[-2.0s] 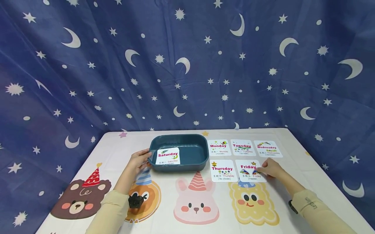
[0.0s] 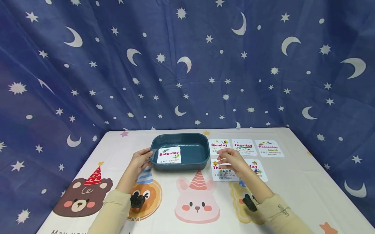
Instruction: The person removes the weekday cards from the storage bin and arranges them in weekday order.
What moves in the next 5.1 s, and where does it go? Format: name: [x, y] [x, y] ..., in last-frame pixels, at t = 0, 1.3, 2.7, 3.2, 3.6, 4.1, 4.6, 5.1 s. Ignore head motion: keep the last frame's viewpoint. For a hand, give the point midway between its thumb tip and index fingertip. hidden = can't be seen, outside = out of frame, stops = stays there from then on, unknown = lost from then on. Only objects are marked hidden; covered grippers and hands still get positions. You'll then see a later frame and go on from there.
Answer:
Saturday card: [169, 155] [169, 155] hidden [167, 154] [167, 153] [168, 152] [171, 151] [177, 148]
right hand: [218, 153] [185, 148] unknown

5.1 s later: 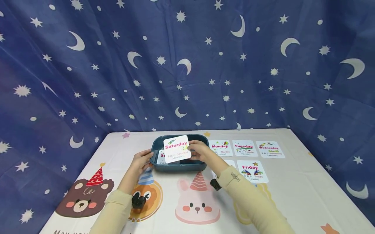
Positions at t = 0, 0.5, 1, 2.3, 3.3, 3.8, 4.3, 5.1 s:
Saturday card: [177, 149] [184, 152] [193, 158] [238, 169] hidden hidden [282, 172] [280, 172]
right hand: [186, 146] [193, 149] [201, 153] [245, 166] unknown

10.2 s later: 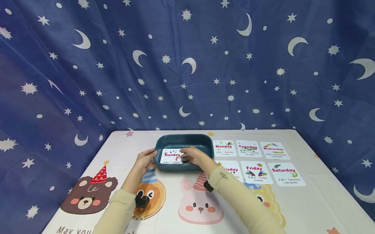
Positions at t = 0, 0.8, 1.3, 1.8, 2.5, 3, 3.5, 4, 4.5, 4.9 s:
Sunday card: [172, 156] [171, 156] [171, 155] [171, 154] [173, 152] [175, 149] [179, 149] [183, 151] [192, 155] [201, 160]

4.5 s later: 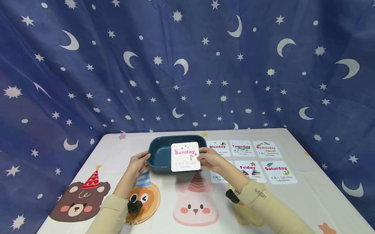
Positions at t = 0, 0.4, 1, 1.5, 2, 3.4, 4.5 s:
Sunday card: [185, 157] [195, 161] [212, 171] [222, 181] [226, 187] [229, 199] hidden
right hand: [196, 155] [204, 159] [220, 167] [229, 179] [234, 183] [234, 190] unknown

